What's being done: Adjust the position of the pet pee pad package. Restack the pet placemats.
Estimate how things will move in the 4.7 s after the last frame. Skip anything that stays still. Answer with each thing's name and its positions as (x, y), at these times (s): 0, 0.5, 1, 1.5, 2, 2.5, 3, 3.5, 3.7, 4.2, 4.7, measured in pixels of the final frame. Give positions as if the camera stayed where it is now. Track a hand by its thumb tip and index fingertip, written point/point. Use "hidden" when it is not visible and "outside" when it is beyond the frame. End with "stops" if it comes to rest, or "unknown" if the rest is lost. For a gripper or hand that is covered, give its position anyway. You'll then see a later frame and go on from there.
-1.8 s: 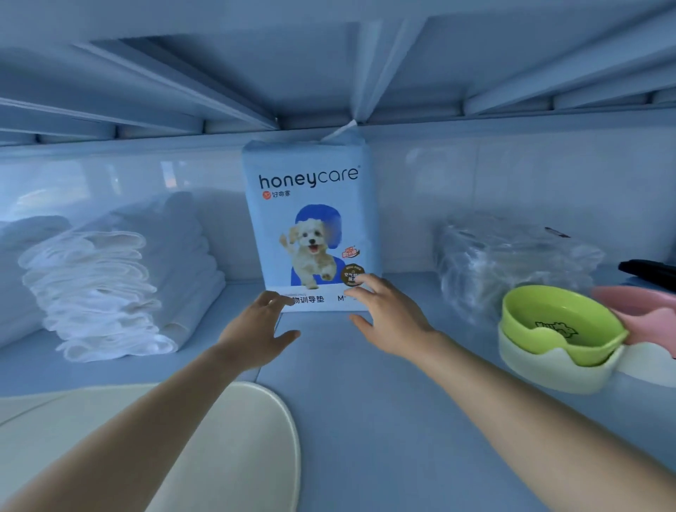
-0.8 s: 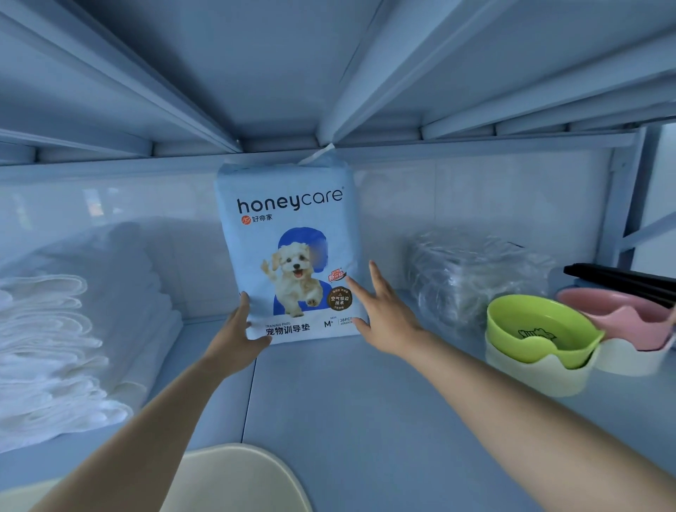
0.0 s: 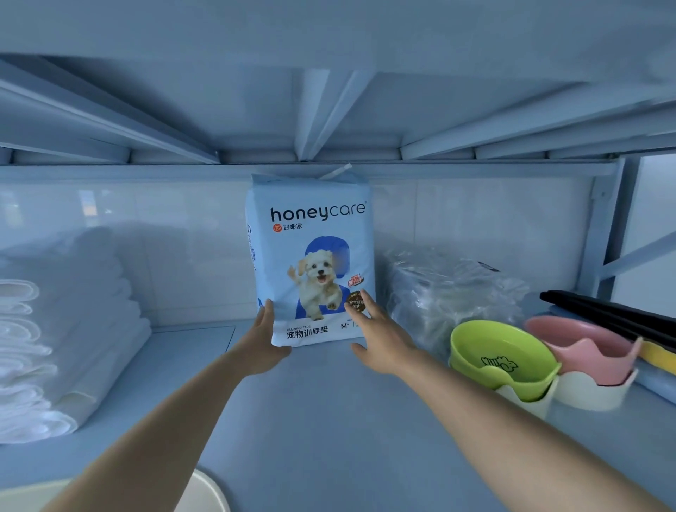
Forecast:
blue honeycare pet pee pad package: (314, 261) (313, 261) (324, 260) (329, 257) stops
smaller cream oval placemat: (196, 497) (196, 497) (196, 497) (196, 497) (196, 497) (196, 497) (196, 497) (196, 497) outside outside outside
left hand: (290, 347)/(267, 297) (281, 320)/(260, 277) (294, 329)/(281, 271) (293, 352)/(283, 301) (228, 444)/(245, 437) outside outside outside outside outside outside
right hand: (354, 339)/(346, 297) (351, 312)/(347, 269) (354, 319)/(348, 278) (338, 356)/(333, 313) (276, 445)/(275, 407) outside outside outside outside outside outside

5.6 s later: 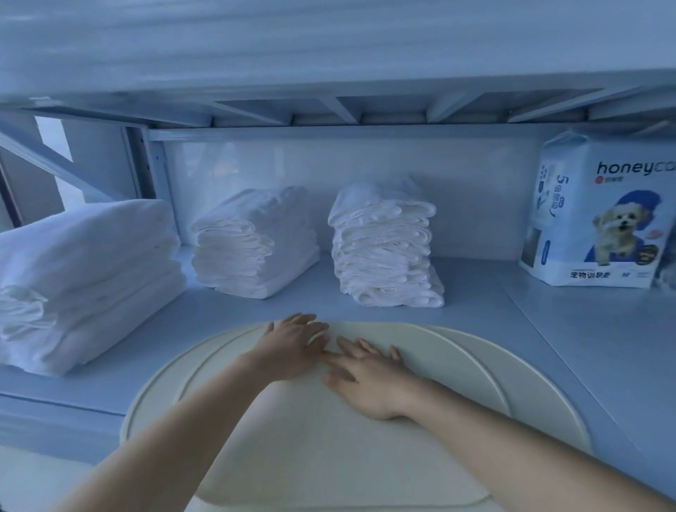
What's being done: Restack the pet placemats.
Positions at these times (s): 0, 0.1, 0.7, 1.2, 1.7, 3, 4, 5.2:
smaller cream oval placemat: (343, 412) (335, 417) (343, 410) (407, 414) (594, 393) (615, 375) outside outside
larger cream oval placemat: (533, 399) (533, 399) (180, 380) (277, 386) (481, 355) outside outside outside
left hand: (324, 334)/(329, 322) (321, 325)/(327, 317) (330, 319)/(330, 313) (396, 316)/(388, 318) (566, 296)/(556, 296) (629, 344)/(608, 322) outside outside/(673, 435)
right hand: (323, 372)/(318, 352) (348, 346)/(344, 333) (386, 325)/(394, 322) (458, 320)/(465, 327) (634, 306)/(642, 316) (674, 351)/(648, 329) outside outside

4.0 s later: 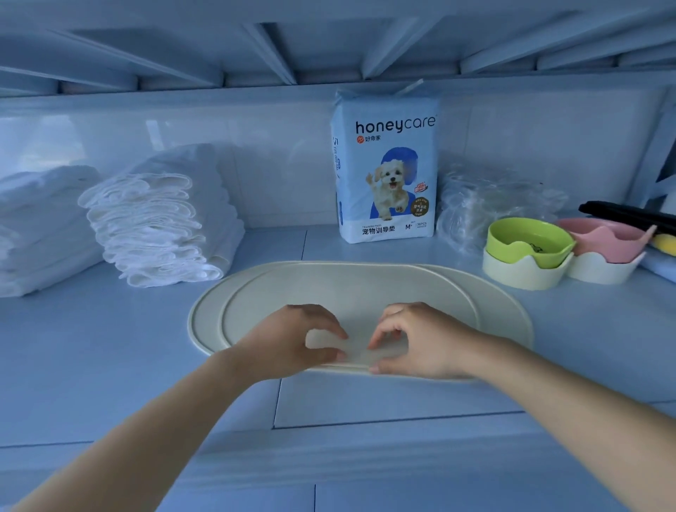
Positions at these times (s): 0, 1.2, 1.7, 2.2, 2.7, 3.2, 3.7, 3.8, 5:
smaller cream oval placemat: (351, 311) (337, 322) (348, 326) (348, 326) (353, 335) (347, 336) (338, 334) (339, 331) (342, 327)
larger cream oval placemat: (502, 317) (502, 317) (502, 317) (502, 317) (201, 330) (495, 370) (478, 369) (472, 298) (482, 332)
left hand: (344, 356)/(349, 340) (317, 365)/(320, 367) (343, 339)/(352, 335) (354, 283)/(357, 281) (342, 270)/(345, 265) (331, 260)/(329, 263) (320, 277)/(319, 272) (307, 281)/(308, 277) (176, 332)/(191, 290)
right hand: (366, 368)/(367, 348) (414, 367)/(390, 364) (395, 350)/(393, 342) (404, 291)/(400, 284) (391, 272)/(393, 265) (384, 261)/(388, 260) (367, 270)/(363, 259) (354, 278)/(351, 268) (287, 331)/(290, 323)

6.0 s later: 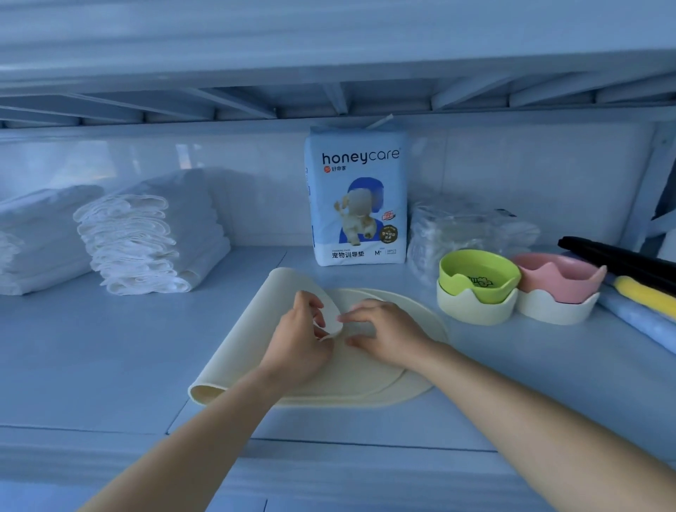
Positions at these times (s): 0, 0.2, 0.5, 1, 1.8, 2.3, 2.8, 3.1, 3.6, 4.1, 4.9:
smaller cream oval placemat: (343, 372) (331, 372) (360, 368) (364, 387) (358, 389) (350, 390) (338, 383) (341, 373) (352, 370) (362, 381) (356, 400)
larger cream oval placemat: (264, 327) (255, 328) (301, 333) (341, 339) (341, 337) (338, 326) (338, 321) (332, 317) (336, 309) (344, 326) (342, 345)
left hand: (331, 335)/(321, 309) (322, 337)/(307, 310) (262, 309)/(272, 301) (324, 333)/(326, 307) (330, 337)/(332, 315) (329, 358)/(335, 340) (303, 357)/(325, 333) (308, 336)/(325, 322) (327, 331)/(337, 323) (335, 374)/(345, 359) (295, 333)/(275, 316)
right hand: (344, 341)/(336, 318) (325, 335)/(321, 332) (360, 322)/(354, 321) (398, 321)/(385, 318) (363, 362)/(354, 336) (354, 374)/(346, 339) (350, 375)/(346, 339) (351, 340)/(339, 316) (371, 316)/(351, 312) (388, 363)/(373, 352) (369, 337)/(362, 333)

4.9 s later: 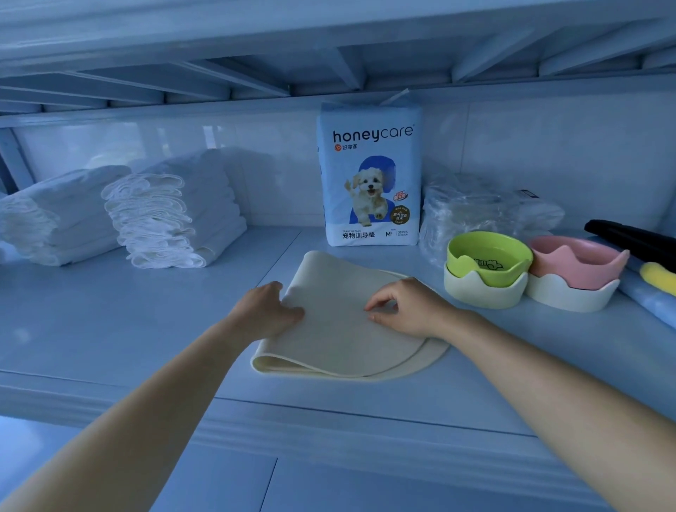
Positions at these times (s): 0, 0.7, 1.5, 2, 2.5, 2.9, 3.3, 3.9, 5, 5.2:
smaller cream oval placemat: (354, 375) (322, 347) hidden hidden hidden hidden hidden hidden hidden hidden
larger cream oval placemat: (343, 322) (330, 300) (333, 287) (356, 287) (349, 286) (356, 291) (356, 291) (369, 274) (362, 268) (363, 269)
left hand: (298, 309)/(280, 292) (287, 269)/(319, 251) (311, 250)/(312, 242) (335, 263)/(345, 245) (329, 277)/(334, 261) (336, 252)/(343, 234) (338, 258)/(336, 245) (345, 247)/(355, 225) (372, 277)/(377, 264) (370, 276)/(375, 265)
right hand: (369, 315)/(363, 311) (349, 262)/(341, 231) (364, 239)/(360, 237) (390, 255)/(390, 235) (367, 273)/(371, 257) (370, 259)/(379, 240) (370, 258)/(382, 245) (379, 250)/(383, 220) (385, 274)/(390, 276) (386, 276)/(389, 273)

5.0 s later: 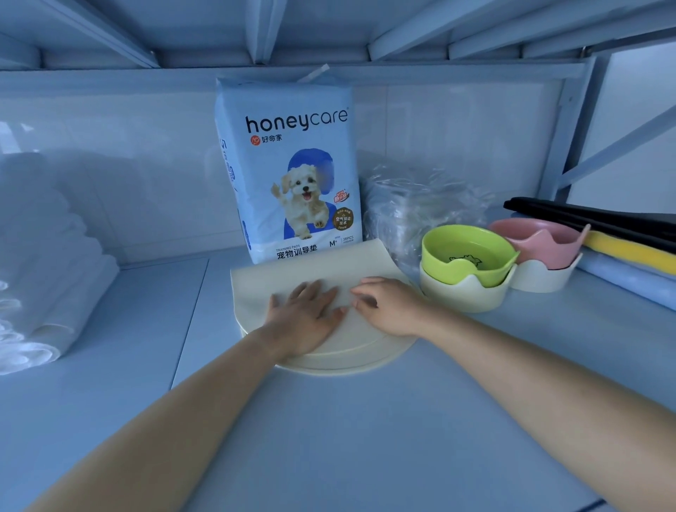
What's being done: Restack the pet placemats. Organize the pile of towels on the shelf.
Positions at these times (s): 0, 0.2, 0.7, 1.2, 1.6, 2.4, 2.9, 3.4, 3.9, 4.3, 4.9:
larger cream oval placemat: (322, 296) (325, 297) (336, 299) (364, 311) (364, 311) hidden hidden hidden hidden hidden hidden
left hand: (342, 305)/(336, 285) (339, 306)/(335, 288) (335, 333)/(339, 322) (319, 402)/(324, 389) outside unknown
right hand: (356, 298)/(357, 296) (359, 300)/(357, 294) (381, 321)/(376, 322) (374, 389)/(360, 381) outside unknown

